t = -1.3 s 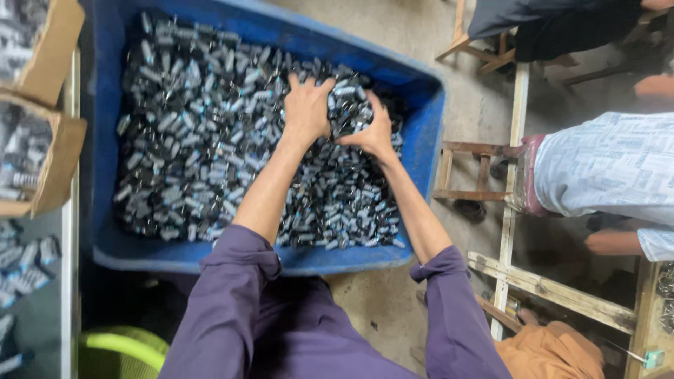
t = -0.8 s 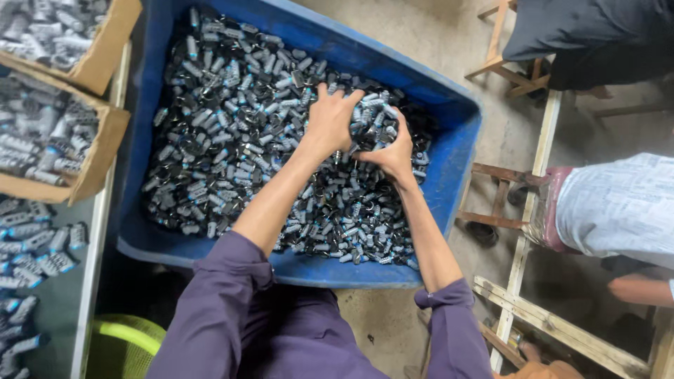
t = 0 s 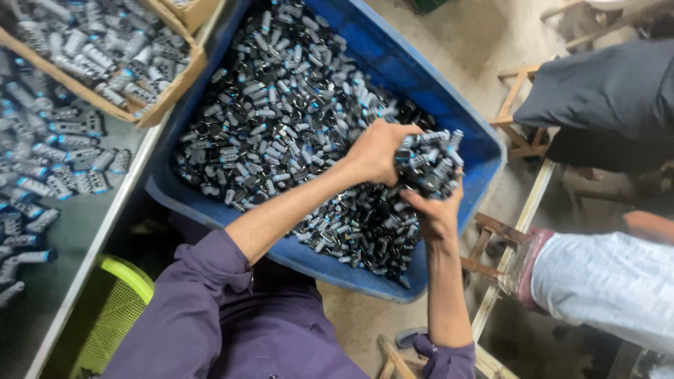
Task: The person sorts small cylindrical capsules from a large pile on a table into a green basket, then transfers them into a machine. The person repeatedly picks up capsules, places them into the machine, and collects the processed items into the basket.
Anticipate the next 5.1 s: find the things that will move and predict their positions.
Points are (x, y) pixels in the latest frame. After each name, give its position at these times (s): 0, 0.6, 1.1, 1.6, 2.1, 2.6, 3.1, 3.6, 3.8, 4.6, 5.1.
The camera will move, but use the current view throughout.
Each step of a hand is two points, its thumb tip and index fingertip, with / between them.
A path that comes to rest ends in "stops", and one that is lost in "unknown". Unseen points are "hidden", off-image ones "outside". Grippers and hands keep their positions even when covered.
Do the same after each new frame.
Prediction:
handful of grey and blue capsules: (429, 163) (446, 174) (426, 209) (138, 358) (134, 311) (118, 321) stops
grey capsule with blue end: hidden hidden hidden hidden outside outside outside outside outside (76, 371) outside
left hand: (400, 178)/(423, 141) (421, 200)/(437, 153) (388, 241)/(389, 173) outside/(82, 377) (156, 348)/(90, 332) (144, 353)/(62, 355) (152, 367)/(95, 341) outside/(89, 373) (47, 378)/(14, 368) outside outside
right hand: (402, 193)/(440, 151) (420, 213)/(449, 162) (410, 257)/(418, 197) (205, 355)/(127, 293) (161, 315)/(122, 252) (168, 308)/(113, 245) (209, 290)/(200, 241) (210, 278)/(207, 255) (225, 296)/(218, 260) (96, 357)/(65, 354) (99, 358)/(100, 330)

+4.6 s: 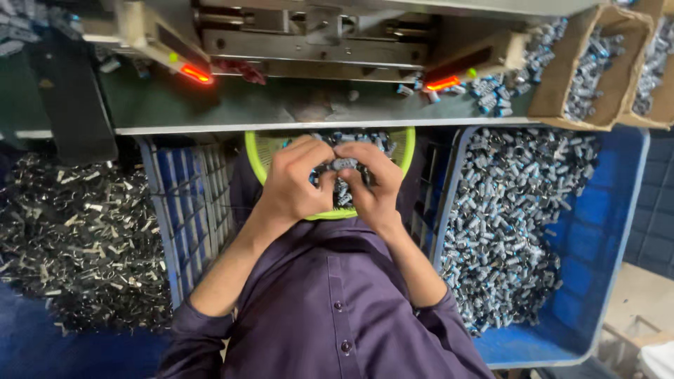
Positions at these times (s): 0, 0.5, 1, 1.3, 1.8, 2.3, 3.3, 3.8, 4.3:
grey capsule with blue end: (343, 164) (348, 165) (353, 150) (391, 86) hidden hidden hidden hidden hidden
grey capsule with blue end: hidden hidden (234, 138) (257, 112) (253, 109) (315, 159) hidden hidden hidden
left hand: (332, 169)/(330, 157) (329, 167)/(331, 160) (287, 129)/(268, 135) (292, 100)/(265, 122) (279, 97)/(264, 120) (285, 144)/(291, 151) (278, 182)/(272, 164) (316, 198)/(321, 180) (299, 198)/(308, 193)
right hand: (345, 169)/(352, 151) (351, 172)/(363, 162) (353, 151)/(362, 139) (368, 73)/(379, 65) (365, 71)/(351, 62) (310, 157)/(308, 147) (367, 78)/(381, 63) (355, 55)/(346, 41) (316, 182)/(310, 170)

